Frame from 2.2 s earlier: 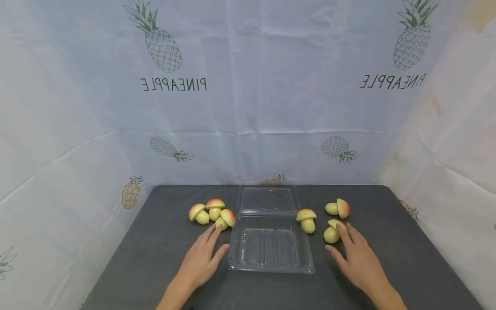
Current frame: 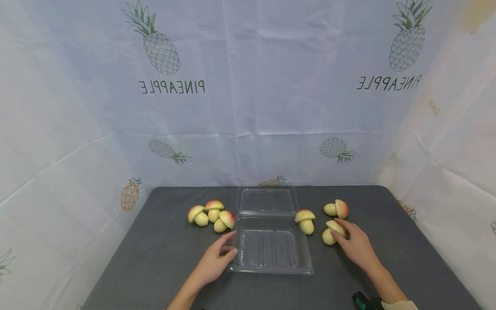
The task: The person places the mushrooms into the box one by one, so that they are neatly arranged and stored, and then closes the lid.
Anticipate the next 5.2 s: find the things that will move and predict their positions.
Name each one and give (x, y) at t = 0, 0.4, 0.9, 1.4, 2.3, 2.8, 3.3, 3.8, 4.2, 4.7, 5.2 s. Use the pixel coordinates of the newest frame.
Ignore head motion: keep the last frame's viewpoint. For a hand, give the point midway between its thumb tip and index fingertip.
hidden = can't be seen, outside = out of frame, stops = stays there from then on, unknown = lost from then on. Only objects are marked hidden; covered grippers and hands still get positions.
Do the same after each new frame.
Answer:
yellow toy mushroom with red cap: (332, 232) (330, 235) (327, 236) (324, 235) (317, 233) (313, 233) (308, 231) (301, 228) (294, 225) (281, 226) (269, 230)
right hand: (336, 228) (333, 231) (330, 231) (327, 228) (320, 226) (316, 227) (310, 225) (303, 222) (295, 220) (281, 221) (268, 225)

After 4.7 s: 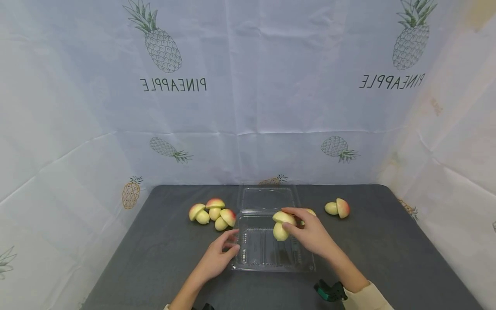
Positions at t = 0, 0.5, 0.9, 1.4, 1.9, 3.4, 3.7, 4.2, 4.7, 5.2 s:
yellow toy mushroom with red cap: (283, 225) (271, 229) (264, 231) (256, 231) (253, 232) (248, 234) stops
right hand: (282, 220) (269, 224) (263, 225) (255, 226) (251, 226) (251, 229) (257, 225) (267, 221) (281, 218) (293, 216)

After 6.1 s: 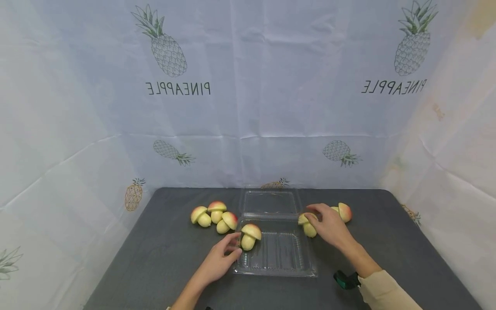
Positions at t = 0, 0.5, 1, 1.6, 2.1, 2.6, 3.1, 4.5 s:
yellow toy mushroom with red cap: (308, 225) (308, 224) (308, 224) (309, 225) (314, 224) (315, 221) (312, 218) (289, 226)
right hand: (308, 214) (309, 215) (308, 217) (309, 217) (315, 215) (317, 212) (313, 210) (288, 218)

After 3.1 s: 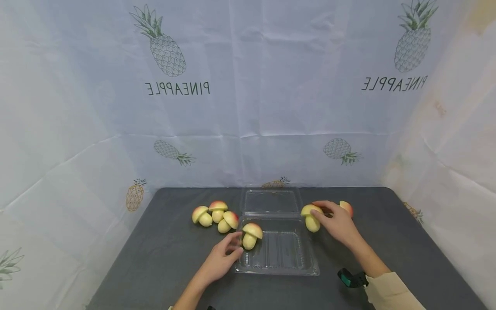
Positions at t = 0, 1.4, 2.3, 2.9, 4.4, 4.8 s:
yellow toy mushroom with red cap: (312, 217) (289, 224) (277, 232) (273, 235) stops
right hand: (314, 209) (289, 217) (275, 225) (271, 229) (280, 226) (285, 224)

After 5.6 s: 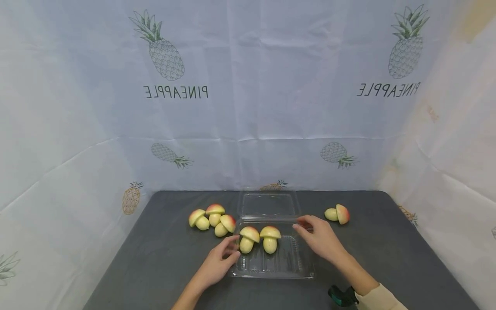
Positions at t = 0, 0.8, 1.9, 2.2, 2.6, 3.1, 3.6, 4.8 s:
right hand: (296, 227) (307, 226) (323, 222) (327, 220) (333, 218) (338, 216) (342, 214) (344, 211)

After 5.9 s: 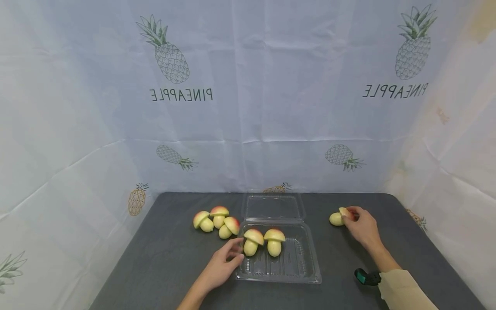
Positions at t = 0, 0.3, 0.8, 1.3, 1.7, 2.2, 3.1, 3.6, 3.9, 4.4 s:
yellow toy mushroom with red cap: (341, 217) (339, 217) (332, 218) (326, 218) (323, 219) (318, 220) (307, 227) (302, 232) (299, 234) (295, 237)
right hand: (349, 215) (346, 215) (338, 215) (332, 214) (329, 214) (323, 216) (310, 224) (303, 228) (299, 230) (295, 234)

